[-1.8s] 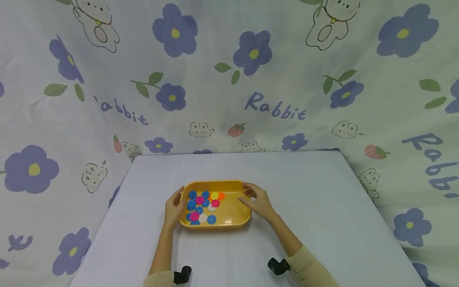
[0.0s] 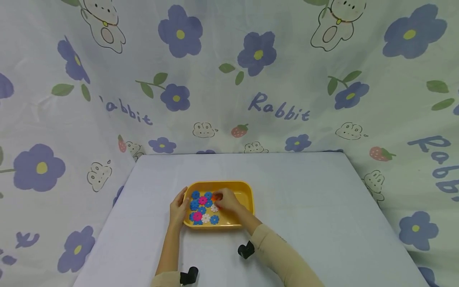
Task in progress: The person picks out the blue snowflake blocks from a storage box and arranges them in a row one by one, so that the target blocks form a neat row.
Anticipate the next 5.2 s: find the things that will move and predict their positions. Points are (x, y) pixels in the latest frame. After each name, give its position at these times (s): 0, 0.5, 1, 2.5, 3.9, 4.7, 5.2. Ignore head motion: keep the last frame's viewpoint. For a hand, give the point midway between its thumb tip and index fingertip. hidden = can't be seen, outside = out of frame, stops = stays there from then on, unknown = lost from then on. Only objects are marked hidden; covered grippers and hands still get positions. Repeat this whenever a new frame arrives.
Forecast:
pink snowflake block: (203, 201) (203, 201) (203, 201) (203, 198) (214, 188) (218, 198) (218, 198)
right hand: (208, 201) (207, 200) (202, 200) (197, 198) (211, 188) (213, 194) (198, 197)

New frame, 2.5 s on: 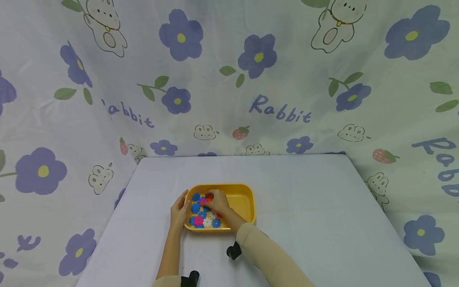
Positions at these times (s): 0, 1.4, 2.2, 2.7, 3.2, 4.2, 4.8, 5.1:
blue snowflake block: hidden hidden hidden hidden (200, 203) (200, 199) (209, 192) (221, 186)
pink snowflake block: (204, 201) (215, 190) (219, 200) stops
right hand: (198, 201) (212, 190) (214, 197) (199, 200) (195, 204) (197, 202) (207, 190) (220, 185)

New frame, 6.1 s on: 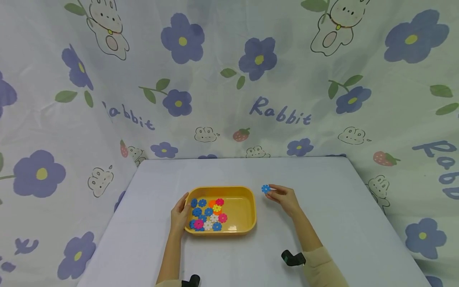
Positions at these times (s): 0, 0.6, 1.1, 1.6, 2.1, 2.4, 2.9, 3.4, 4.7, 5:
blue snowflake block: (265, 189) (264, 199) stops
right hand: (264, 191) (265, 201) (263, 202) (263, 202) (246, 192) (229, 196) (203, 203) (194, 207) (191, 214) (190, 218)

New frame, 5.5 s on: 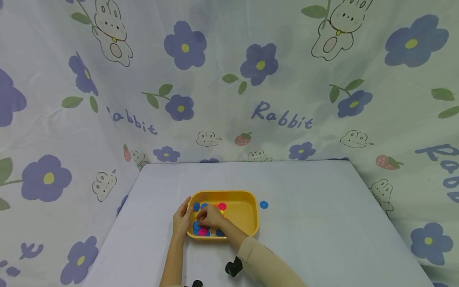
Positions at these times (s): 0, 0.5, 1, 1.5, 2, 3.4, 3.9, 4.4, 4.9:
blue snowflake block: (197, 225) (197, 225) (198, 218) (204, 209) (214, 201) (253, 190) (271, 193) (277, 202) (276, 204)
right hand: (191, 225) (191, 227) (194, 223) (202, 209) (212, 200) (253, 191) (272, 196) (279, 203) (277, 205)

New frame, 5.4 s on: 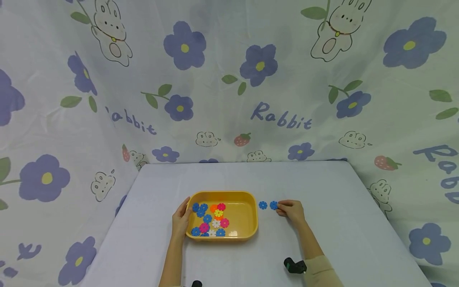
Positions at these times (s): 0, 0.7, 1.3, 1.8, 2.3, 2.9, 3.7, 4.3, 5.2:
right hand: (276, 206) (276, 204) (274, 202) (272, 206) (271, 207) (273, 205) (252, 199) (218, 209) (199, 213)

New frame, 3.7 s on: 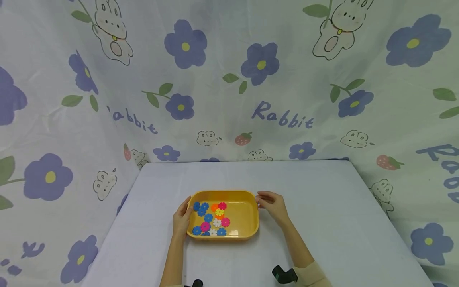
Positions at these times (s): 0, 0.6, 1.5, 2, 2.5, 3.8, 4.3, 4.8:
blue snowflake block: (202, 212) (202, 212) (202, 212) (196, 213) (196, 216) (222, 199) (243, 195) (273, 194)
right hand: (253, 199) (219, 209) (200, 212) (192, 215) (190, 220) (221, 197) (244, 195) (274, 194)

